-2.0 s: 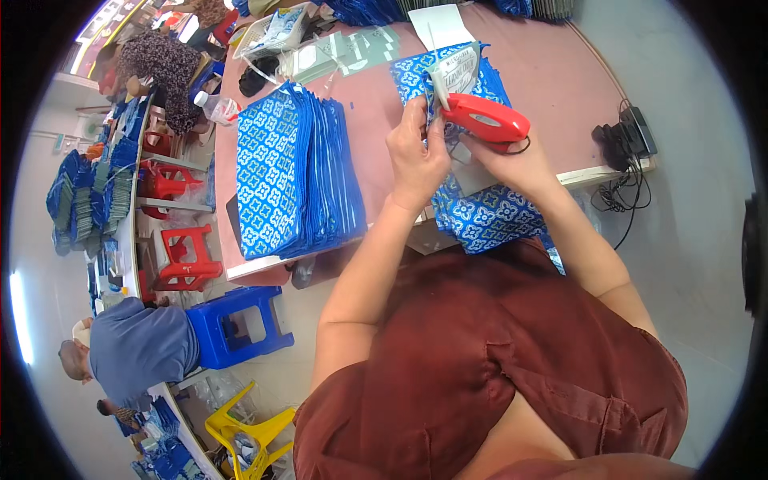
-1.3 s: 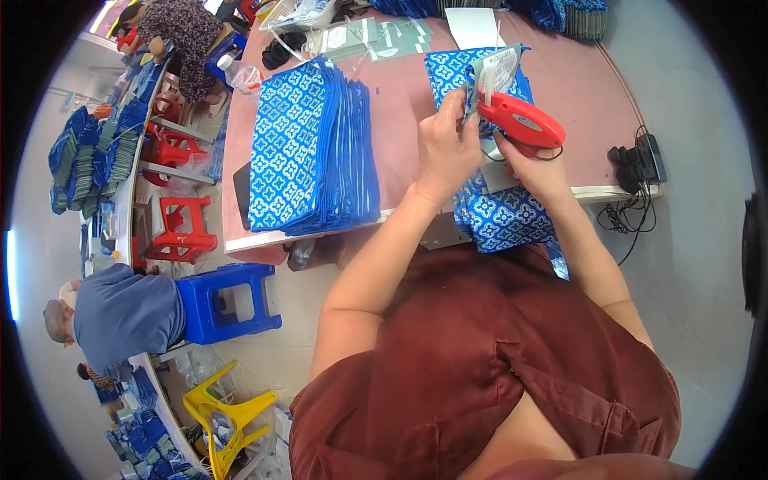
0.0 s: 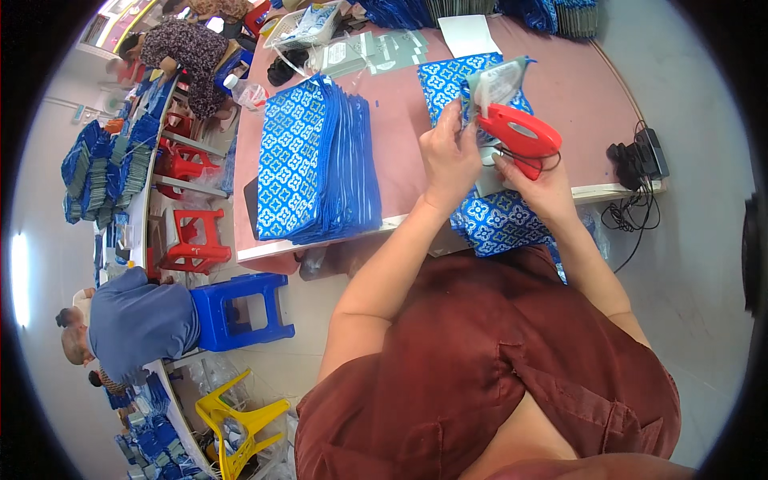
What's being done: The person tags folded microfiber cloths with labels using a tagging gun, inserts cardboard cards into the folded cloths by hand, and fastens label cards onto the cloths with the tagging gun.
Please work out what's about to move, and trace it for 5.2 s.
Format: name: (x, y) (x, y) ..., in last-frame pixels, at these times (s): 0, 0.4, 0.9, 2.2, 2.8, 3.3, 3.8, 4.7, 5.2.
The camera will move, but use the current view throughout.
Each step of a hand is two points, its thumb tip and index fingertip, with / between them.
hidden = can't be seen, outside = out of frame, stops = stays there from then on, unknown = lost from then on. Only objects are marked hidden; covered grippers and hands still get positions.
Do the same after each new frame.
red tagging gun: (521, 132) (539, 125) (550, 144) (575, 169) (553, 166) (549, 162) (560, 158) (557, 165) (572, 171)
blue patterned cloths with label cards: (494, 103) (512, 97) (526, 115) (497, 110) (521, 120) (530, 123) (536, 124) (541, 128) (485, 104)
left hand: (474, 122)/(461, 102) (488, 115)/(480, 89) (503, 127)/(496, 107) (465, 114)/(461, 110) (487, 130)/(481, 128) (497, 138)/(494, 126) (515, 143)/(516, 130) (510, 142)/(507, 121) (453, 109)/(445, 96)
right hand: (499, 162)/(502, 149) (511, 150)/(517, 133) (524, 167)/(527, 152) (547, 189)/(549, 167) (524, 185)/(529, 163) (521, 180)/(524, 165) (528, 178)/(531, 164) (539, 182)/(546, 169) (536, 186)/(543, 165)

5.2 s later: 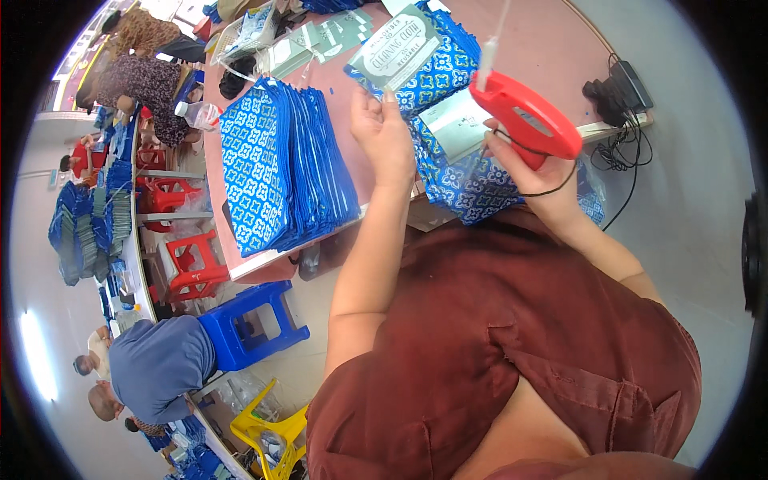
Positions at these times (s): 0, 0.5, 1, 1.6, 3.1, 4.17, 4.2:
red tagging gun: (528, 118) (640, 66) (547, 53) (523, 73) hidden (528, 68) (528, 68)
blue patterned cloths with label cards: (426, 74) (485, 148) (486, 168) (478, 182) (458, 127) (431, 93) (419, 89)
left hand: (395, 88)/(385, 78) (426, 128)/(444, 107) (447, 159)/(448, 119) (435, 176)/(449, 146) (393, 84)/(409, 63) (390, 109)/(365, 82) (382, 108)/(356, 74)
right hand: (493, 142)/(496, 119) (600, 77)/(592, 56) (540, 72)/(549, 63) (535, 76)/(538, 55) (464, 62)/(455, 47) (456, 107)/(452, 48) (455, 112)/(448, 60)

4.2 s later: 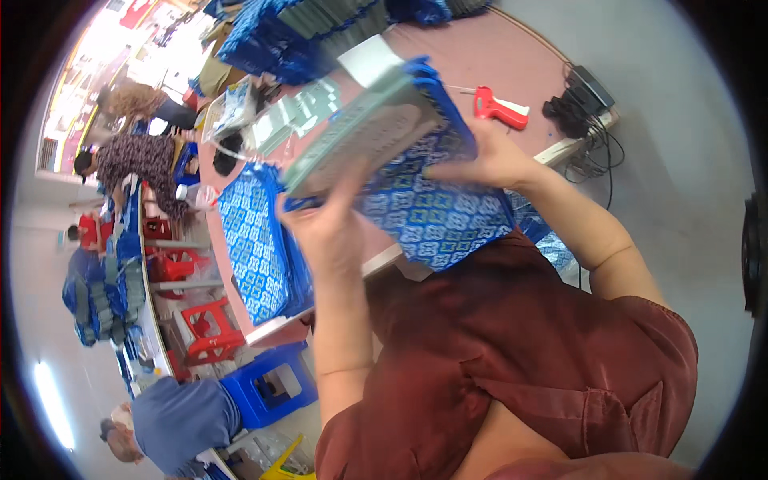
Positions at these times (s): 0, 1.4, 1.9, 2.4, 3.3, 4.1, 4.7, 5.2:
red tagging gun: (498, 108) (498, 108) (451, 157) (466, 128) (495, 72) (489, 77) (442, 112) (420, 115)
blue patterned cloths with label cards: (396, 150) (466, 85) (414, 43) (373, 64) (462, 179) (459, 177) (496, 186) (492, 187)
left hand: (363, 176)/(333, 147) (399, 48)/(391, 40) (377, 2)/outside (199, 45)/(217, 5) (422, 110)/(424, 100) (429, 136)/(428, 127) (468, 149)/(462, 136) (475, 151)/(464, 128)
right hand: (434, 167)/(421, 113) (534, 89)/(542, 76) (469, 184)/(471, 152) (476, 79)/(489, 72) (502, 224)/(499, 215) (512, 103)/(510, 82) (461, 87)/(462, 88) (500, 130)/(486, 118)

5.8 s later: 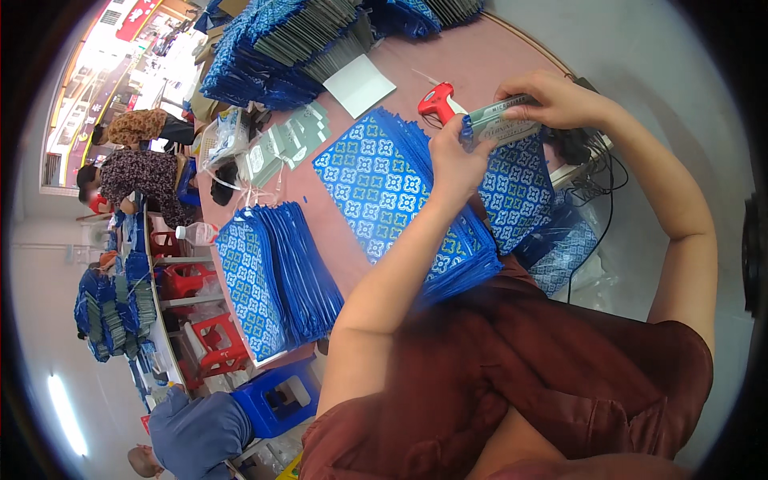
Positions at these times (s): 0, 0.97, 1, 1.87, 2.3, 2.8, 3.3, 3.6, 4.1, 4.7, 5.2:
blue patterned cloths with label cards: (514, 174) (512, 188) (512, 188) (523, 194) (526, 197) (531, 199) (500, 34) outside (490, 20) (514, 96) (506, 98)
left hand: (494, 141)/(480, 126) (500, 157)/(482, 133) (501, 158)/(485, 133) (519, 164)/(508, 146) (519, 164)/(509, 150) (514, 178)/(501, 152) (404, 208)/(403, 189) (395, 201)/(396, 184) (380, 229)/(381, 211) (397, 293)/(399, 274) (397, 301)/(401, 282)
right hand: (509, 113)/(502, 101) (524, 142)/(517, 125) (524, 144)/(517, 126) (535, 152)/(532, 139) (538, 150)/(536, 136) (547, 158)/(540, 147) outside outside outside (489, 40)/(485, 37) (496, 80)/(487, 74)

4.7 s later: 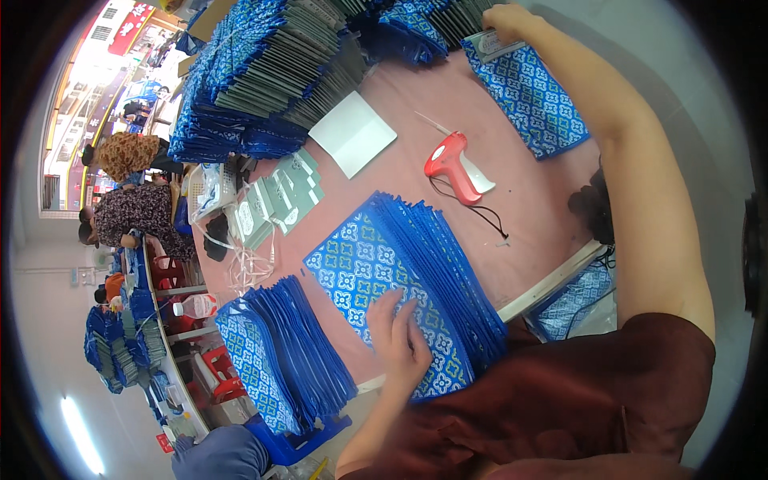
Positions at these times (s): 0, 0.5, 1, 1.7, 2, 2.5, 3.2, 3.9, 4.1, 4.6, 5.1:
blue patterned cloths with label cards: (526, 96) (517, 102) (554, 109) (568, 99) (546, 138) (539, 142) (548, 136) (556, 130) (549, 126) (568, 140) (571, 137)
left hand: (409, 321)/(411, 302) (409, 329)/(413, 312) (445, 325)/(447, 306) (459, 314)/(464, 296) (405, 325)/(409, 309) (394, 341)/(399, 328) (404, 341)/(409, 327) (405, 338)/(408, 322) (409, 345)/(412, 328) (419, 363)/(423, 344) (421, 377)/(426, 358)
right hand: (497, 36)/(493, 32) (506, 79)/(496, 73) (555, 75)/(553, 57) (558, 135)/(554, 119) (527, 135)/(521, 125) (530, 86)/(505, 55) (524, 77)/(520, 46) (533, 99)/(533, 70) (524, 77)/(524, 51) (542, 64)/(527, 52) (543, 53)/(531, 40)

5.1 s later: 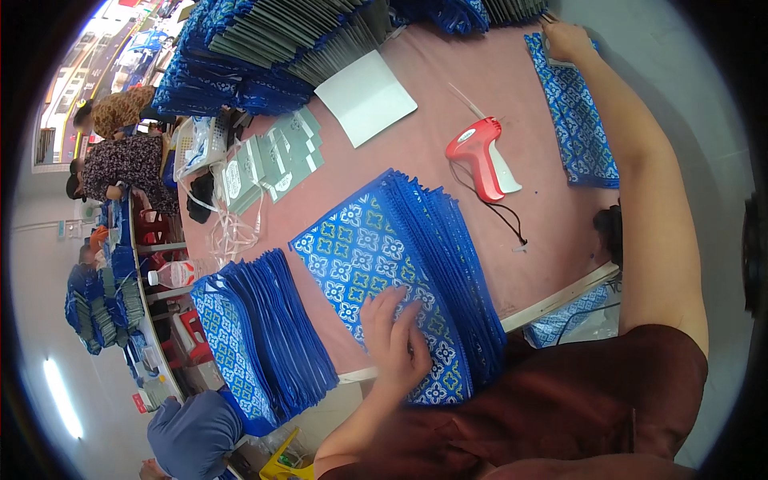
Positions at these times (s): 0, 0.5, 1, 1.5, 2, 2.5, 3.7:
blue patterned cloths with label cards: (576, 114) (562, 100) stops
left hand: (408, 326)/(416, 303) (422, 291)/(427, 269) (445, 217)/(436, 193) (405, 226)/(405, 212) (431, 237)/(413, 215) (413, 260)/(398, 233) (402, 290)/(385, 266)
right hand: (559, 40)/(548, 27) (534, 26)/(506, 1) (411, 208)/(391, 190) (445, 162)/(429, 154) (453, 149)/(435, 144) (435, 187)/(419, 180) (417, 108)/(401, 82)

